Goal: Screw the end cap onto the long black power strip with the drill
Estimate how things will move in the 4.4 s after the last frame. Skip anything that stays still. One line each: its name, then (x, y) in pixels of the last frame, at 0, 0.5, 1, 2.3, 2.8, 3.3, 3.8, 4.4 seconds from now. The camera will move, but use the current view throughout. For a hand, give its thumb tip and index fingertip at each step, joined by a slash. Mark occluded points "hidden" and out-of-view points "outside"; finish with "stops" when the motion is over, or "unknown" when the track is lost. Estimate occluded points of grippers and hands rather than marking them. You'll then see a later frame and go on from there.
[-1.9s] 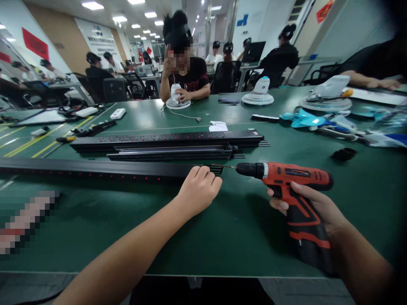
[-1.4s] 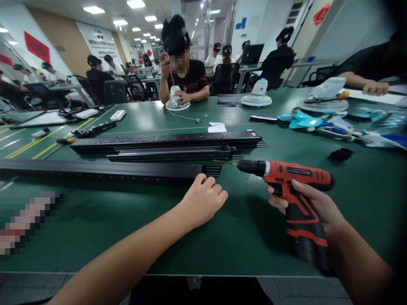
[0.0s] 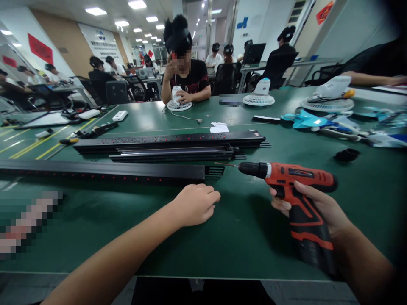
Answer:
orange and black cordless drill: (297, 196) (294, 197) (286, 197) stops
left hand: (212, 205)/(214, 203) (199, 184)/(196, 164) (200, 186)/(194, 164) (199, 179)/(193, 167) (199, 171)/(194, 166) (200, 169)/(194, 168) (200, 169)/(195, 166) (204, 188)/(194, 168)
right hand: (291, 185)/(276, 187) (288, 187)/(272, 193) (281, 187)/(268, 196) stops

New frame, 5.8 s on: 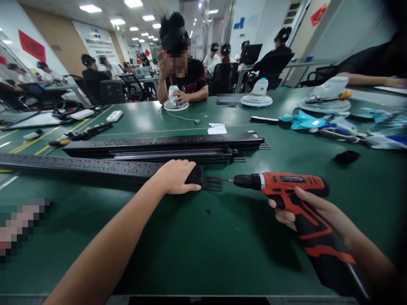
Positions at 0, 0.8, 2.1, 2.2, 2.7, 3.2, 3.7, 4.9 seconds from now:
orange and black cordless drill: (297, 202) (292, 201) (291, 202) (291, 202) (292, 202) (291, 203) (289, 203) (288, 205)
long black power strip: (111, 169) (115, 167) (111, 171) (111, 171) (112, 174) (109, 174) (109, 173) (105, 174)
left hand: (200, 187)/(194, 170) (200, 187)/(192, 171) (197, 187)/(183, 171) (198, 187)/(184, 171) (201, 186)/(185, 171) (192, 184)/(178, 171) stops
right hand: (290, 191)/(277, 201) (284, 193)/(272, 202) (281, 193)/(266, 204) stops

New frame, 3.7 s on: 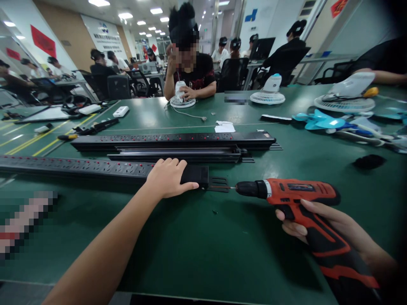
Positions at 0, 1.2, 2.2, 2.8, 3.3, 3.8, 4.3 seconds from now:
right hand: (298, 201)/(283, 216) (291, 196)/(280, 201) (295, 205)/(281, 214) (293, 200)/(278, 211) (289, 198)/(274, 207) (289, 198)/(275, 204) (297, 208)/(281, 211)

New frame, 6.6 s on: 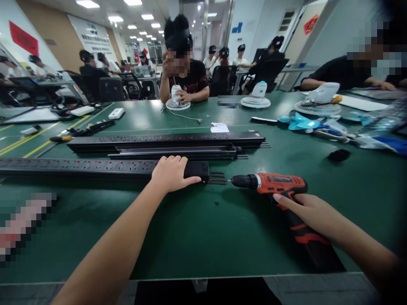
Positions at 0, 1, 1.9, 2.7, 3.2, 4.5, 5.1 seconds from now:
orange and black cordless drill: (286, 197) (287, 196) hidden (292, 193) (291, 194) (295, 192) (295, 193)
left hand: (200, 178)/(187, 163) (201, 178)/(186, 164) (200, 182)/(185, 167) (198, 184)/(184, 168) (195, 182)/(187, 163) (190, 164)/(180, 173) (194, 187)/(182, 172)
right hand: (273, 197)/(297, 213) (278, 202)/(279, 200) unknown

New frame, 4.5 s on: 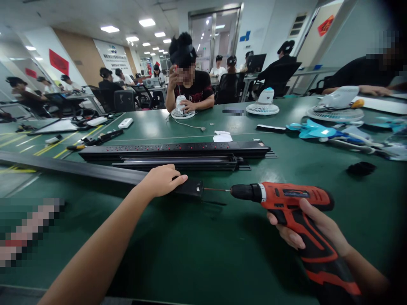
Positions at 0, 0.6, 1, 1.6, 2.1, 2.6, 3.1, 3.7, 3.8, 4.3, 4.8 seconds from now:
left hand: (186, 176)/(177, 184) (189, 200)/(179, 183) (190, 197)/(181, 180) (208, 199)/(204, 178) (209, 196)/(205, 177) (209, 197)/(205, 177) (209, 196)/(207, 176) (209, 196)/(206, 176) (209, 195)/(207, 175) (214, 199)/(206, 176) (215, 198)/(206, 176)
right hand: (296, 201)/(275, 219) (294, 200)/(272, 221) (292, 199)/(274, 221) (292, 197)/(272, 218) (291, 194)/(273, 215) (291, 194)/(272, 217) (290, 194)/(271, 217) (290, 193)/(271, 216) (290, 193)/(271, 216) (292, 195)/(269, 216) (295, 195)/(270, 217)

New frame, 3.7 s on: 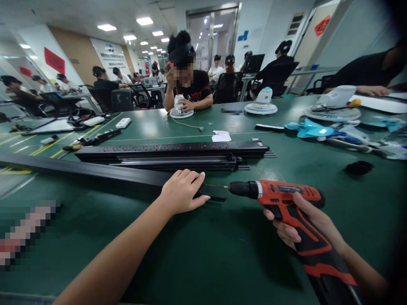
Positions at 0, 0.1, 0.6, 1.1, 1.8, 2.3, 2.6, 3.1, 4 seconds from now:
orange and black cordless drill: (293, 211) (294, 211) (294, 211) (294, 210) (299, 212) (303, 212) (307, 212) (305, 212) (303, 212)
right hand: (289, 193)/(270, 217) (289, 194)/(270, 217) (291, 195)/(268, 217) (294, 195)/(269, 217) (302, 195)/(275, 217) (306, 194)/(281, 210) (309, 194)/(284, 208) (309, 194)/(283, 210) (307, 194)/(281, 210)

